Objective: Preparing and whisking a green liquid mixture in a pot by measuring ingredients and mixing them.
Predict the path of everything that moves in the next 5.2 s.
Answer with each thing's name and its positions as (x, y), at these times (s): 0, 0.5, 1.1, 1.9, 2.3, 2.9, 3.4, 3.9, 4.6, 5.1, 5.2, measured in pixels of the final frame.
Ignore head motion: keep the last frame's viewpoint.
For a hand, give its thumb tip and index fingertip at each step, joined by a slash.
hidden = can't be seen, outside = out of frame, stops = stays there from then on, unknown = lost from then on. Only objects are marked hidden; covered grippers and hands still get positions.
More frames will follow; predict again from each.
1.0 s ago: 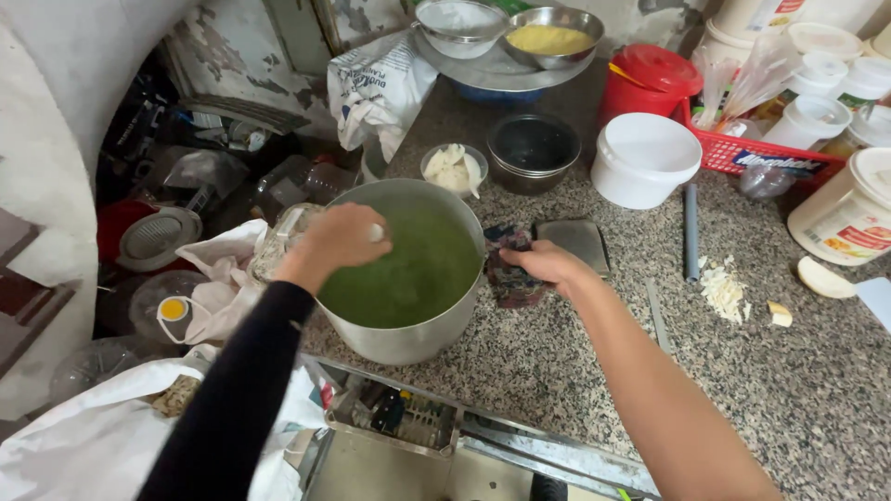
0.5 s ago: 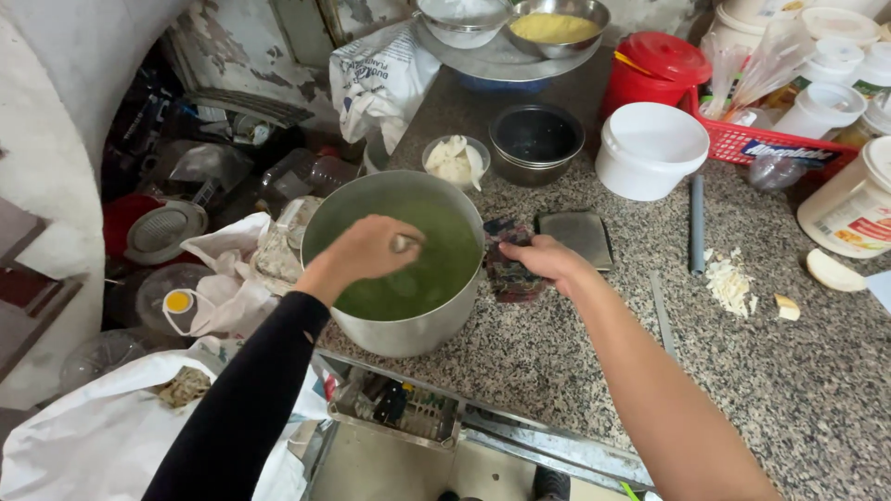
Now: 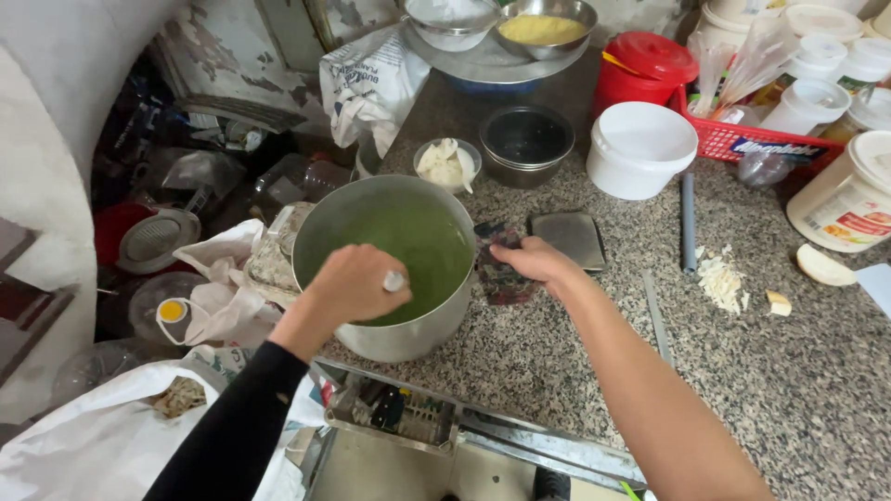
metal whisk: (394, 285) (382, 272) (390, 274) (392, 258) (424, 249) (410, 254) (416, 259) (429, 283) (430, 246) (416, 252) (406, 255)
left hand: (397, 284)/(395, 277) (401, 274)/(403, 269) (398, 271)/(399, 262) (402, 260)/(400, 247) (434, 255)/(431, 246) (424, 257)/(418, 250) (423, 269)/(418, 265) (440, 288)/(431, 282) (439, 250)/(433, 247) (426, 253)/(418, 249) (417, 258)/(415, 248)
right hand: (492, 247)/(513, 250) (492, 247)/(511, 253) (495, 245)/(506, 255) (488, 247)/(503, 250) (487, 250)/(498, 257) (483, 254)/(486, 263) (482, 257)/(490, 269) (480, 255)/(497, 257) (483, 255)/(497, 260) stops

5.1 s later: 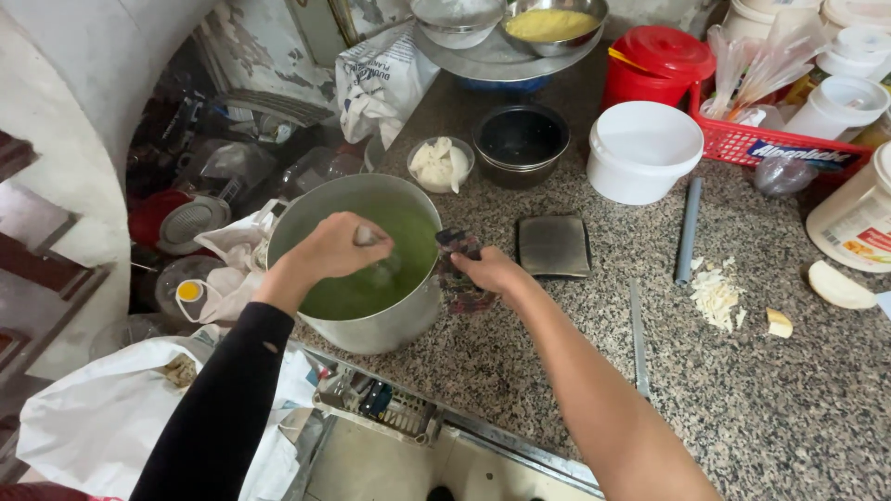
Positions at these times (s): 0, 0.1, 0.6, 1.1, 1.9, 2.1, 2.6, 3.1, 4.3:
metal whisk: (374, 250) (365, 254) (375, 265) (370, 274) (363, 268) (347, 274) (312, 322) (301, 327) (261, 288)
dark patterned cloth: (461, 270) (462, 270) (462, 268) (458, 270) (457, 269) (457, 271) (454, 276) (451, 279) (492, 299)
left hand: (382, 253)/(379, 248) (375, 256)/(377, 247) (383, 274)/(386, 265) (378, 281)/(377, 272) (371, 280)/(373, 272) (346, 280)/(348, 265) (319, 341)/(320, 319) (306, 341)/(308, 316) (208, 320)/(227, 304)
right hand: (452, 257)/(464, 263) (452, 256)/(466, 266) (454, 257)/(482, 259) (452, 256)/(472, 261) (449, 259)/(468, 268) (449, 258)/(467, 269) (448, 263)/(465, 271) (444, 268)/(459, 272) (488, 287)/(494, 296)

